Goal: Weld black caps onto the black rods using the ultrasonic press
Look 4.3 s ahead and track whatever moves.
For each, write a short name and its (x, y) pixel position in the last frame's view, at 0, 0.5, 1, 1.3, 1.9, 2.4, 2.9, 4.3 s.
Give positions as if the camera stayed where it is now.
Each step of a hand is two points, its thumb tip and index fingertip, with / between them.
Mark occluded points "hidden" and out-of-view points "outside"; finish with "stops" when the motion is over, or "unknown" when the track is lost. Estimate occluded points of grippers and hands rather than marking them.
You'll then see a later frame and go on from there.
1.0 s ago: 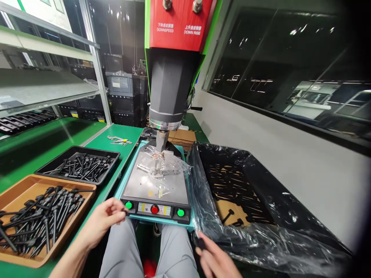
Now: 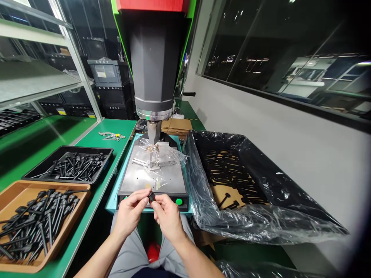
black plastic rod: (154, 204) (157, 204) (177, 208) (160, 216) (151, 165) (152, 157) stops
small black cap: (151, 195) (154, 193) (173, 189) (154, 203) (156, 156) (155, 148) hidden hidden
left hand: (148, 199)/(151, 195) (152, 198)/(155, 192) (138, 167)/(132, 162) (142, 154)/(139, 154) (147, 153)/(144, 143) (148, 153)/(143, 142) (148, 153)/(143, 143) (144, 166)/(144, 163)
right hand: (153, 201)/(153, 202) (156, 199)/(155, 193) (171, 188)/(171, 186) (154, 203)/(153, 201) (153, 158)/(154, 154) (153, 148)/(153, 144) (154, 147)/(152, 147) (164, 188)/(161, 181)

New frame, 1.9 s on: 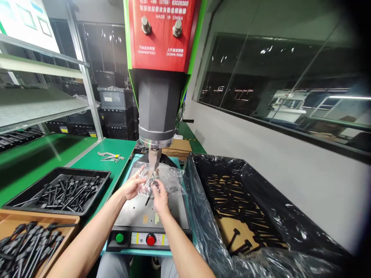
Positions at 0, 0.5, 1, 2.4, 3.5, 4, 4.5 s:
black plastic rod: (151, 194) (152, 185) stops
small black cap: (155, 183) (155, 173) hidden hidden hidden hidden hidden
left hand: (147, 179)/(144, 167) (148, 179)/(143, 166) (148, 180)/(142, 167) (142, 194)/(142, 190) (116, 236)/(113, 225) stops
right hand: (153, 186)/(153, 180) (153, 173)/(152, 169) (154, 173)/(152, 172) (163, 222)/(160, 212) (179, 248)/(180, 247) (180, 243)/(185, 247) (183, 254)/(185, 255)

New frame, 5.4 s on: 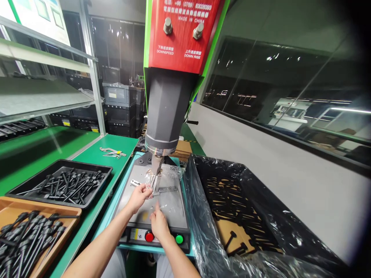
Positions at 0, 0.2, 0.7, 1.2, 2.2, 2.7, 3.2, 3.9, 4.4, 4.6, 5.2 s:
black plastic rod: (155, 182) (155, 182) (155, 179) (155, 198) (89, 230) hidden hidden hidden hidden hidden hidden
left hand: (153, 189)/(153, 187) (155, 189)/(151, 178) (152, 181)/(145, 169) (149, 178)/(142, 169) (89, 248)/(91, 241) unknown
right hand: (154, 214)/(154, 201) (155, 202)/(157, 188) (155, 173)/(155, 169) (157, 181)/(158, 181) (137, 219)/(139, 210) (152, 222)/(151, 218) (168, 213)/(166, 212) (166, 219)/(161, 215) (169, 214)/(165, 213) (177, 213)/(172, 212) (179, 211)/(175, 205)

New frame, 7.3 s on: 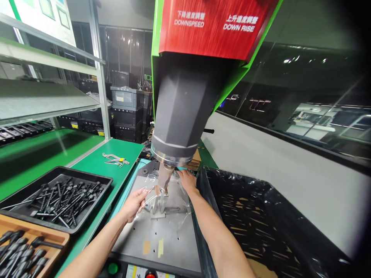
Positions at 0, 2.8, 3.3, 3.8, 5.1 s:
clear plastic film: (165, 201) (175, 198) stops
small black cap: hidden hidden outside outside (165, 265)

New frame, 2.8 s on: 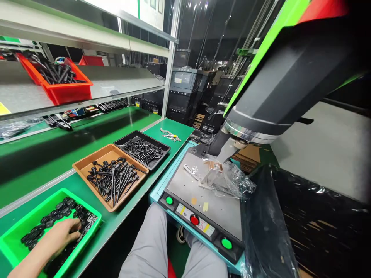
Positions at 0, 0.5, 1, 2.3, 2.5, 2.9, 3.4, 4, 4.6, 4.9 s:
black plastic rod: hidden (183, 231) (201, 227) (232, 242) (212, 222) (206, 188) (221, 173) stops
small black cap: hidden (134, 205) (195, 208) (218, 211) (201, 198) (207, 177) (220, 165) hidden hidden hidden
left hand: (80, 231)/(78, 233) (135, 207)/(135, 204) (195, 208)/(196, 204) (188, 170)/(188, 173) (202, 166)/(200, 169) (210, 169)/(206, 169) (213, 170)/(206, 170) (211, 170)/(206, 170) (210, 170)/(203, 171) (205, 173)/(199, 173)

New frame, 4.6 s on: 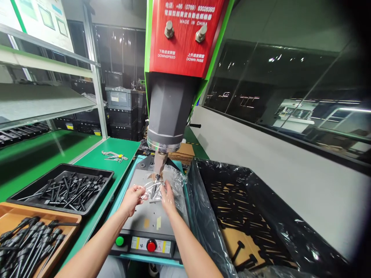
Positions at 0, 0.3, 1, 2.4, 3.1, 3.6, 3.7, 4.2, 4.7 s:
left hand: (148, 188)/(144, 191) (146, 191)/(142, 194) (113, 223)/(109, 218) (118, 239)/(113, 226) (121, 214)/(117, 206) (148, 186)/(146, 185) (149, 184)/(147, 187) (148, 179)/(147, 176) (147, 176)/(145, 174)
right hand: (161, 186)/(163, 180) (163, 221)/(160, 217) (192, 261)/(193, 251) (186, 250)/(192, 239) (191, 247)/(194, 239) (147, 223)/(144, 212) (149, 214)/(147, 201) (158, 180)/(159, 174) (158, 182)/(160, 181)

